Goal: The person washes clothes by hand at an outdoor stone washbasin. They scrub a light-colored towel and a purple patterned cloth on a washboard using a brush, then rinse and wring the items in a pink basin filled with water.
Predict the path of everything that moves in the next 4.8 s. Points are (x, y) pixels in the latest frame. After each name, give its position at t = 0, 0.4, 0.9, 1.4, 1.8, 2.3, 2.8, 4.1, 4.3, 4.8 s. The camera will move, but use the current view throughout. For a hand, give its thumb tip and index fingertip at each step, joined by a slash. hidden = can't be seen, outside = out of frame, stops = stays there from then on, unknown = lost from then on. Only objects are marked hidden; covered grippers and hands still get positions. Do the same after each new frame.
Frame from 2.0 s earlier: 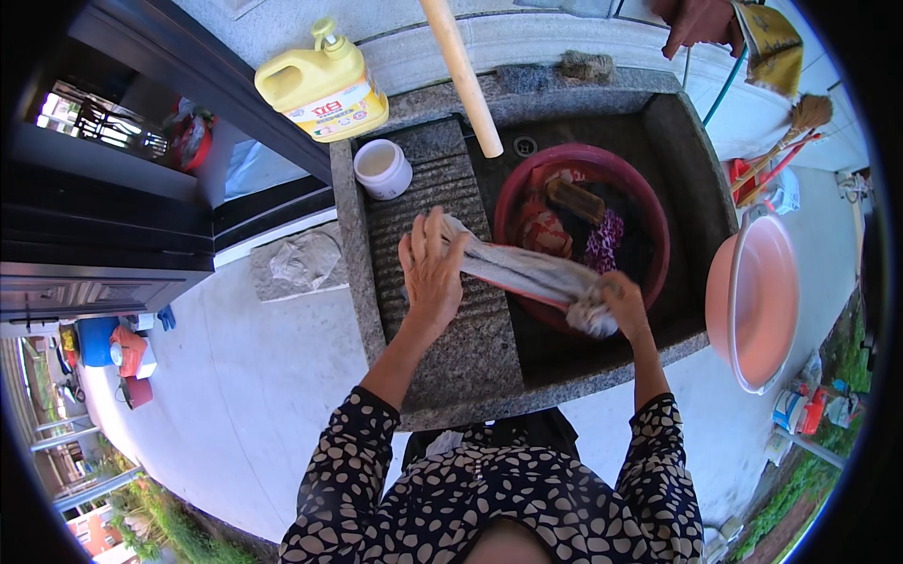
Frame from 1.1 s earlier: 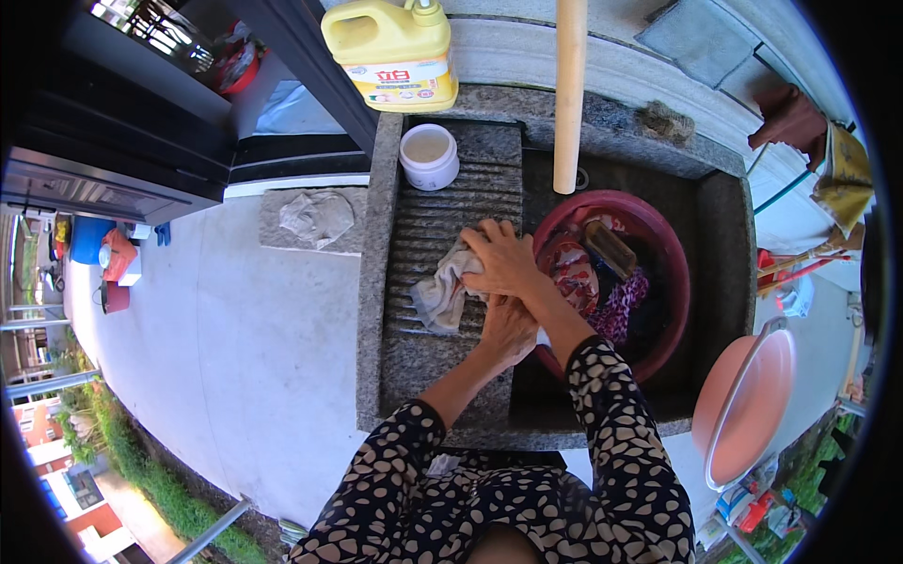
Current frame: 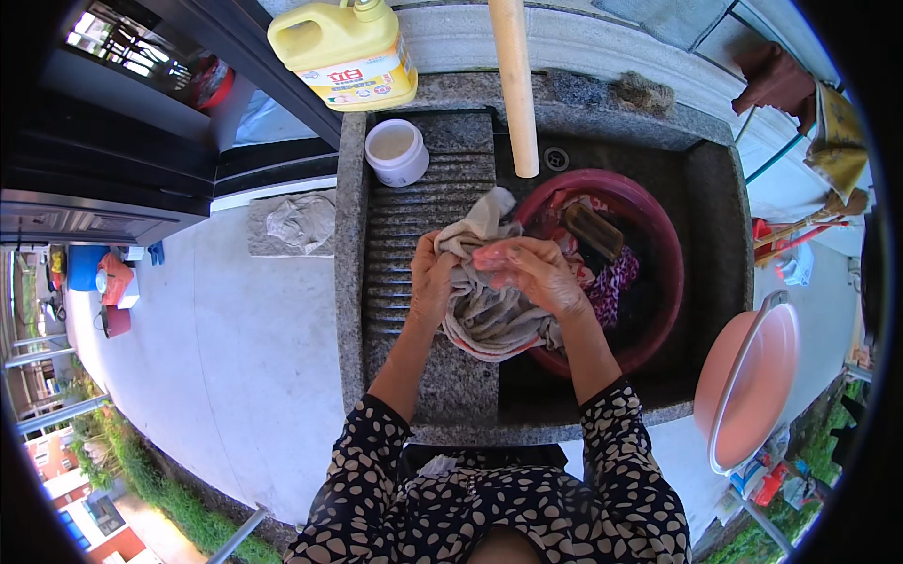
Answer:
light grey towel with red stripes: (488, 293) (489, 295) (514, 315) (510, 312) (506, 313) (518, 314) (513, 319) (517, 319) (512, 308) (512, 310)
left hand: (455, 254)/(445, 233) (491, 334)/(487, 305) (479, 313)/(444, 271) (481, 316)/(441, 268) (480, 313)/(445, 269) (476, 330)/(445, 284) (473, 329)/(447, 283) (478, 344)/(449, 293) (480, 339)/(446, 287) (479, 340)/(444, 287)
right hand: (515, 243)/(498, 239) (457, 243)/(458, 220) (444, 292)/(453, 283) (449, 258)/(458, 247) (450, 239)/(458, 231) (448, 284)/(453, 277) (447, 314)/(455, 309) (444, 301)/(453, 288) (452, 248)/(468, 240) (453, 239)/(470, 233)

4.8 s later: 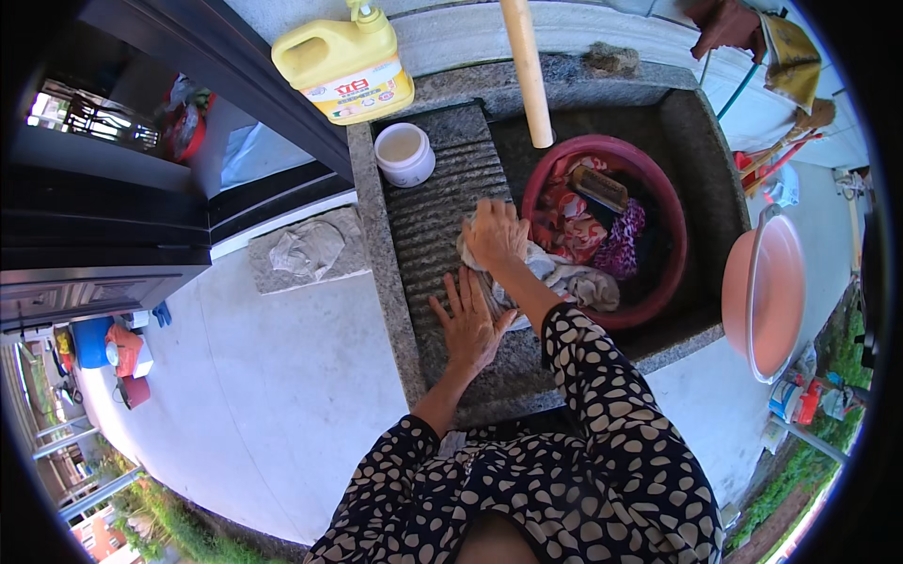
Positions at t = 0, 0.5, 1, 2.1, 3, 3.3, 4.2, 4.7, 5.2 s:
light grey towel with red stripes: (536, 278) (548, 287) (543, 274) (573, 282) (601, 258) (595, 255) (573, 265) (597, 255) (605, 266)
left hand: (512, 314)/(469, 272) (509, 344)/(484, 292) (512, 292)/(465, 239) (564, 256)/(546, 243) (548, 216)/(574, 217) (559, 218)/(575, 220) (560, 254)/(547, 247) (552, 215)/(568, 222) (572, 225)/(589, 228)
right hand: (466, 226)/(481, 217) (479, 308)/(490, 295) (508, 230)/(509, 230) (583, 237)/(593, 218) (572, 269)/(569, 248) (555, 240)/(563, 239) (591, 232)/(597, 210) (601, 223)/(594, 222) (577, 214)/(580, 223)

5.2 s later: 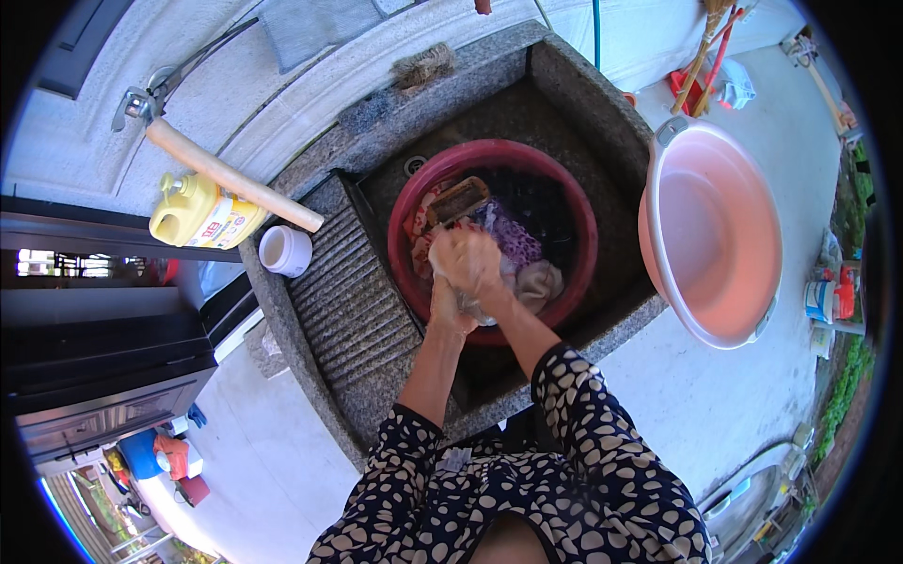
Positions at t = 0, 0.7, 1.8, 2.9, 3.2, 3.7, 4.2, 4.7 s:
light grey towel with red stripes: (495, 282) (490, 262) (493, 282) (492, 288) (487, 279) (472, 272) (424, 281) (467, 292)
left hand: (447, 255)/(469, 249) (439, 266)/(440, 270) (419, 265)/(444, 270) (457, 271)/(454, 257) (443, 259)/(441, 255) (459, 256)/(449, 240) (347, 279)/(377, 258) (415, 269)/(430, 260)
right hand: (438, 246)/(449, 252) (513, 198)/(524, 188) (413, 294)/(426, 289) (504, 249)/(504, 228) (513, 242)/(512, 229) (452, 236)/(446, 204) (453, 281)/(446, 265) (411, 249)/(427, 263)

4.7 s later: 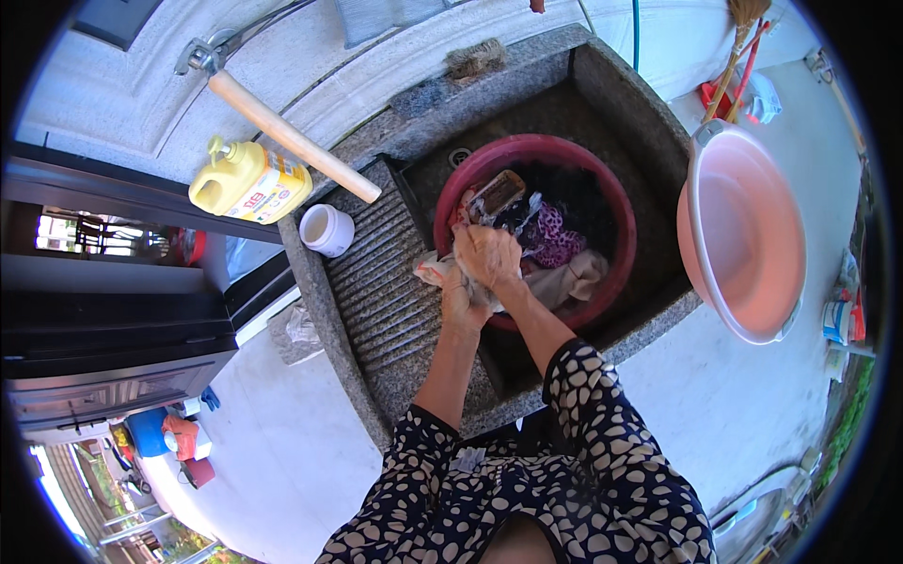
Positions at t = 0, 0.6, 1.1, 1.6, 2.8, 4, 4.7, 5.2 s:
light grey towel with red stripes: (505, 282) (478, 277) (463, 271) (507, 265) (530, 272) (504, 241) (510, 260) (529, 230)
left hand: (454, 257)/(469, 249) (415, 242)/(429, 240) (368, 259)/(375, 256) (479, 257)/(457, 256) (474, 267)/(484, 256) (441, 272)/(435, 265) (505, 293)/(500, 263) (495, 249)/(501, 258)
right hand: (453, 235)/(467, 251) (494, 256)/(486, 255) (557, 262)/(548, 244) (527, 255)/(529, 235) (463, 253)/(481, 259) (569, 238)/(561, 169) (530, 248)/(532, 228) (553, 231)/(532, 192)

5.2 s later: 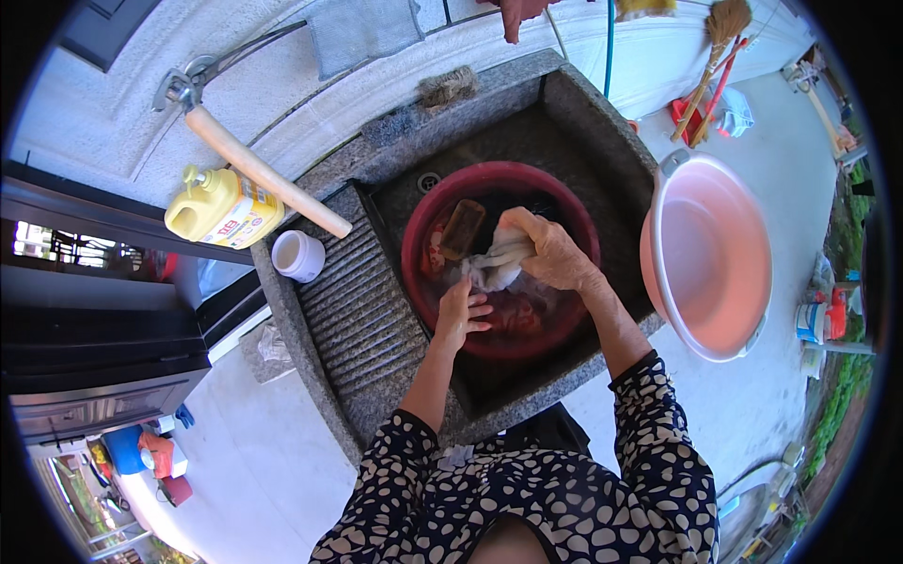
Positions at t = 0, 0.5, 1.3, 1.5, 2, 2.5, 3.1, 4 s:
light grey towel with red stripes: (499, 259) (479, 320) (491, 293) (492, 299) (498, 291) (496, 301) (504, 293) (522, 308)
left hand: (466, 274)/(473, 281) (448, 282)/(492, 283) (469, 313)/(495, 293) (479, 322)/(493, 294) (527, 336)/(473, 295) (501, 331)/(508, 299) (532, 322)/(490, 305) (480, 333)/(544, 317)
right hand: (523, 261)/(503, 224) (470, 391)/(439, 354) (511, 270)/(478, 267) (511, 254)/(478, 243) (502, 250)/(489, 241) (496, 261)/(477, 242) (479, 270)/(488, 265) (538, 262)/(533, 255)

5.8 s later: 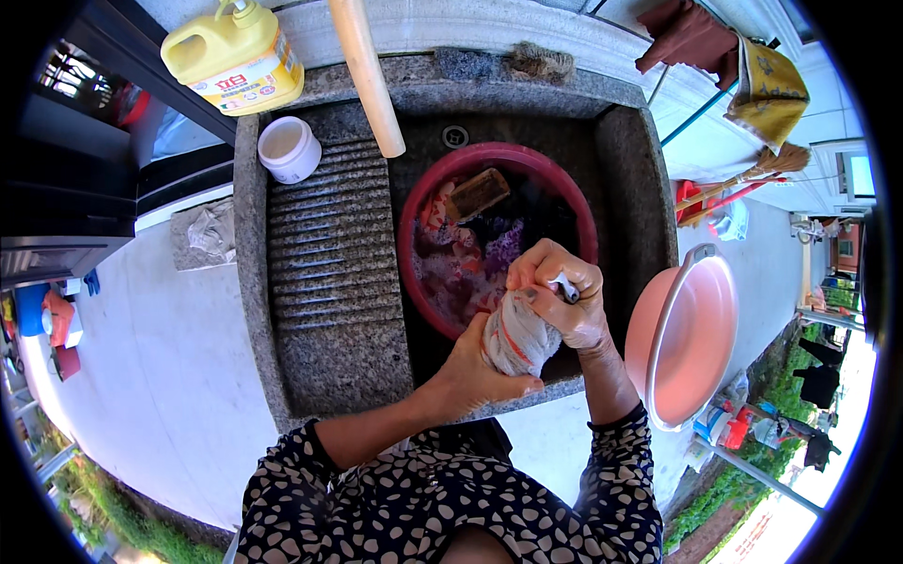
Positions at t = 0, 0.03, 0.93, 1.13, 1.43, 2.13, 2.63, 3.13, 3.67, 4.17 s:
light grey towel with red stripes: (522, 330) (521, 327) (499, 280) (515, 290) (519, 355) (500, 300) (483, 293) (486, 343) (784, 424) (806, 408)
left hand: (541, 388)/(512, 323) (541, 383)/(512, 324) (517, 311)/(487, 287) (520, 317)/(511, 288) (512, 376)/(534, 338) (512, 320)/(497, 300) (433, 284)/(464, 261) (437, 287)/(456, 278) (453, 305)/(450, 301) (624, 372)/(668, 359)
right hand: (529, 295)/(543, 295) (528, 293)/(540, 293) (499, 250)/(503, 248) (527, 249)/(531, 248) (552, 309)/(539, 300) (501, 256)/(507, 246) (533, 309)/(541, 282) (515, 360)/(515, 353) unknown

